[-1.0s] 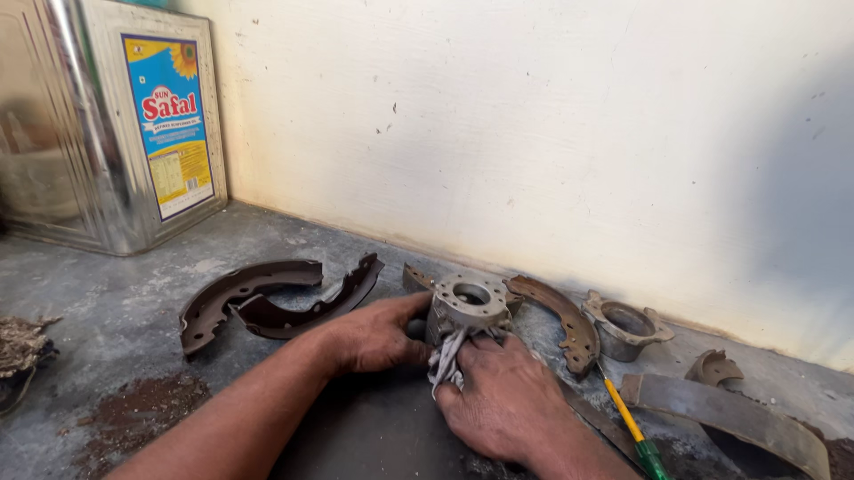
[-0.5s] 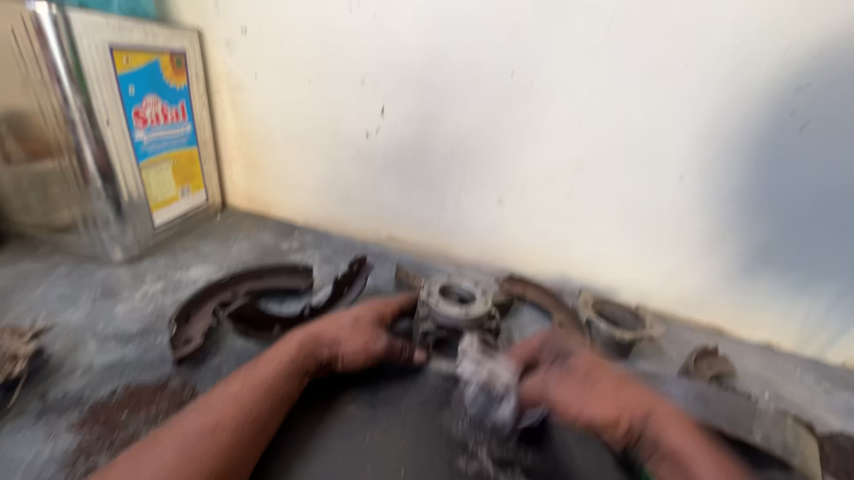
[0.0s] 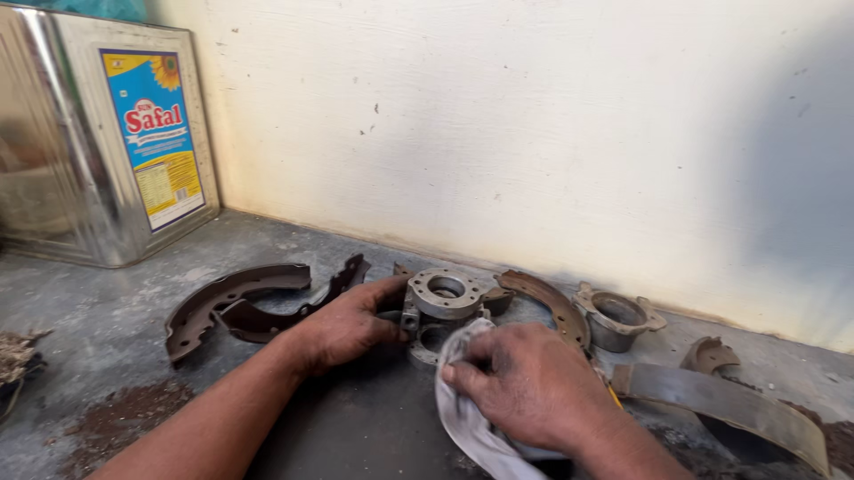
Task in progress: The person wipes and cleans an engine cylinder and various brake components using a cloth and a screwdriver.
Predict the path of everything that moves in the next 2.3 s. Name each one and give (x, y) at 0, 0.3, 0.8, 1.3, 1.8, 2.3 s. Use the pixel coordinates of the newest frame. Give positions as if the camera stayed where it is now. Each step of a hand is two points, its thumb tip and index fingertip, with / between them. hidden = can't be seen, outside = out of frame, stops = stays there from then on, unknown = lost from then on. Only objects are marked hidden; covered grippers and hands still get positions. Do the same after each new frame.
light grey cleaning cloth: (470, 404) (455, 374) (458, 390) (466, 397) (475, 396) (473, 396)
left hand: (406, 343)/(417, 276) (405, 338)/(418, 278) (405, 333)/(416, 267) (414, 348)/(412, 277) (433, 347)/(415, 273) (437, 349)/(416, 279)
right hand: (454, 378)/(480, 377) (401, 429)/(429, 341) (391, 386)/(438, 335) (392, 386)/(446, 345) (405, 380)/(448, 351) (420, 374)/(448, 354)

